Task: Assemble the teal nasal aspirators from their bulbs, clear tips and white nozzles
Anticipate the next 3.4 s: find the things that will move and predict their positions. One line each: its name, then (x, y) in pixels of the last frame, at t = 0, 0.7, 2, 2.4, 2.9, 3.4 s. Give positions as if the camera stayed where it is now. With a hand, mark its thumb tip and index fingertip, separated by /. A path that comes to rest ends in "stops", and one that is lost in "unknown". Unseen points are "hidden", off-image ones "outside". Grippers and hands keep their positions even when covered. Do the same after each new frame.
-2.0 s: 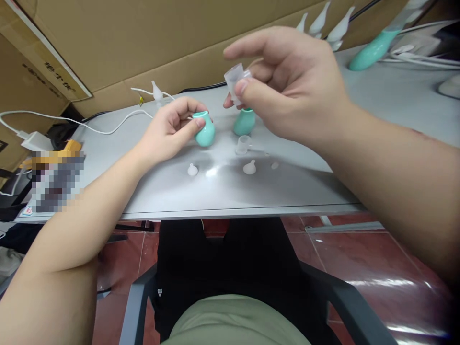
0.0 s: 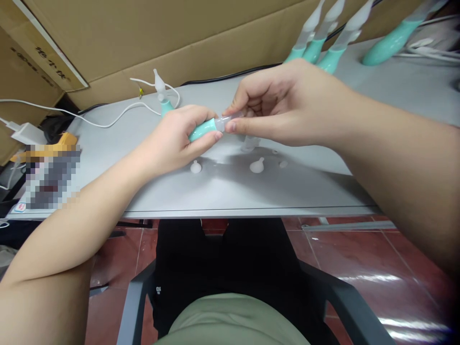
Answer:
teal aspirator bulb: (203, 129) (203, 127) (190, 123) (192, 126) (195, 132) (196, 135)
clear plastic tip: (224, 124) (226, 119) (208, 112) (209, 116) (211, 123) (212, 124)
white nozzle: (195, 167) (195, 167) (224, 99) (225, 109) (224, 119) (223, 121)
left hand: (220, 135)/(209, 136) (225, 133)/(213, 128) (212, 120)/(208, 122) (210, 121)/(211, 123) (208, 129)/(214, 125) (212, 131)/(212, 129)
right hand: (215, 139)/(230, 128) (213, 133)/(229, 126) (213, 95)/(231, 96) (218, 114)/(220, 108) (212, 125)/(232, 120) (213, 130)/(236, 125)

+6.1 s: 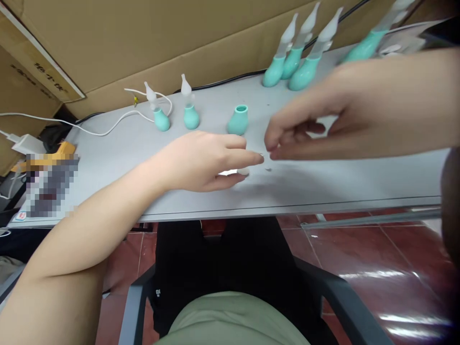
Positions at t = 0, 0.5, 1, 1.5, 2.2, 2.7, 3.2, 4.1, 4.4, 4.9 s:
white nozzle: (243, 172) (233, 135) (220, 87) (220, 94) (217, 100) (216, 98) (218, 98) (218, 106) (218, 109) (218, 112)
small translucent valve: (268, 167) (258, 150) (243, 126) (219, 86) (218, 96) hidden hidden hidden hidden hidden
left hand: (233, 168)/(256, 161) (225, 161)/(223, 171) (220, 91)/(201, 107) (212, 102)/(209, 93) (204, 109)/(218, 96) (211, 108)/(218, 99) (209, 104)/(217, 94) (219, 116)/(199, 122) (213, 116)/(202, 120) (212, 119)/(205, 122)

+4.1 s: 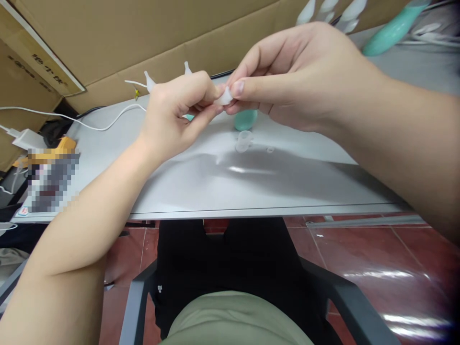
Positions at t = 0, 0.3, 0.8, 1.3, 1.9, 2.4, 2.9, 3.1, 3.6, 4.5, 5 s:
clear plastic tip: (244, 142) (244, 142) (244, 142) (244, 142) (246, 141) (237, 143) (231, 122) (234, 118) (236, 116) stops
white nozzle: (225, 96) (225, 100) (225, 104) (235, 149) (232, 161) stops
small clear ring: (270, 149) (270, 149) (270, 149) (270, 149) hidden hidden (241, 112) (238, 110) (241, 109) (241, 110) hidden
left hand: (227, 108)/(204, 115) (219, 108)/(207, 113) (219, 111)/(210, 115) (227, 151)/(234, 159) (232, 146)/(248, 141) (224, 142)/(233, 145) (227, 118)/(222, 123) (232, 116)/(219, 120) (231, 115)/(219, 117) (229, 115)/(221, 117) (234, 130)/(225, 117)
right hand: (214, 96)/(233, 92) (209, 101)/(231, 94) (214, 102)/(237, 92) (278, 134)/(277, 116) (267, 153)/(266, 147) (268, 150)/(268, 146) (241, 116)/(241, 111) (237, 112)/(236, 107) (233, 112)/(241, 110) stops

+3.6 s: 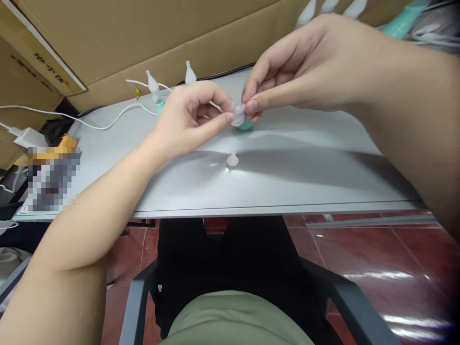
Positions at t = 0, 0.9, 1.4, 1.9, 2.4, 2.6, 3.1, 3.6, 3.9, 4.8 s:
clear plastic tip: (237, 115) (239, 115) (238, 112) (242, 117) (243, 119) (242, 120) (235, 93) (248, 87) (261, 69) (246, 89)
left hand: (232, 114)/(220, 116) (230, 114)/(222, 116) (236, 129)/(226, 116) (236, 125)/(235, 123) (231, 115)/(231, 126) (226, 114)/(231, 123) (243, 106)/(231, 71) (231, 108)/(228, 57) (223, 110)/(228, 95) (220, 128)/(226, 118)
right hand: (234, 111)/(242, 108) (233, 111)/(242, 108) (233, 109)/(241, 107) (233, 116)/(241, 111) (236, 126)/(247, 113) (235, 126)/(248, 112) (219, 112)/(236, 92) (219, 92)/(242, 77) (248, 58)/(246, 55) (240, 109)/(253, 89)

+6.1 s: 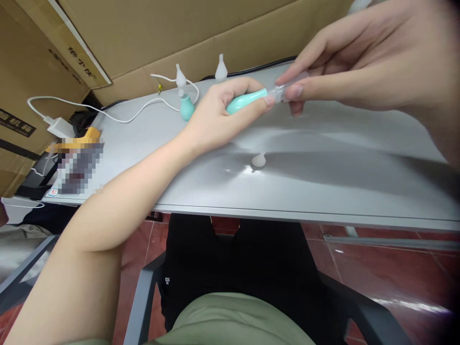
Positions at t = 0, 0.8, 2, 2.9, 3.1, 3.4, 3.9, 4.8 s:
teal aspirator bulb: (247, 101) (243, 102) (246, 108) (239, 113) (239, 114) (239, 112) (237, 108) (227, 122)
clear plastic tip: (285, 90) (272, 93) (273, 101) (262, 109) (261, 111) (260, 108) (253, 101) (249, 101)
white nozzle: (259, 160) (259, 160) (259, 160) (259, 160) (259, 160) (259, 160) (259, 160) (287, 82)
left hand: (290, 84)/(263, 110) (272, 98)/(273, 101) (293, 107)/(276, 112) (264, 122)/(240, 127) (269, 122)/(243, 127) (270, 117)/(248, 124) (278, 108)/(250, 111) (267, 102)/(242, 112)
right hand: (267, 97)/(272, 86) (264, 97)/(265, 91) (260, 103)/(260, 102) (251, 109)/(256, 108) (252, 111)/(258, 108) (249, 117)/(261, 108) (244, 106)/(260, 100) (269, 81)/(287, 77)

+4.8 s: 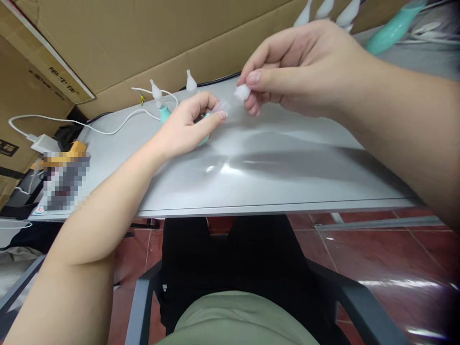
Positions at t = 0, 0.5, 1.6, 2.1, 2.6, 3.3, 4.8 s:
teal aspirator bulb: (202, 128) (203, 121) hidden (209, 120) (234, 101) (239, 100) (239, 100)
clear plastic tip: (221, 108) (221, 110) (220, 122) (215, 93) (239, 79) (243, 79) (243, 79)
white nozzle: (242, 93) (232, 100) (229, 119) (217, 73) (243, 57) (245, 62) (245, 62)
left hand: (234, 109)/(215, 119) (237, 111)/(222, 123) (214, 127)/(217, 130) (224, 98)/(222, 97) (194, 70)/(195, 64) (174, 109)/(166, 82) (169, 113)/(158, 110)
right hand: (227, 93)/(243, 88) (225, 108)/(239, 97) (222, 126)/(243, 119) (215, 127)/(219, 83) (227, 109)/(241, 95) (244, 122)/(253, 104) (242, 138)/(265, 132)

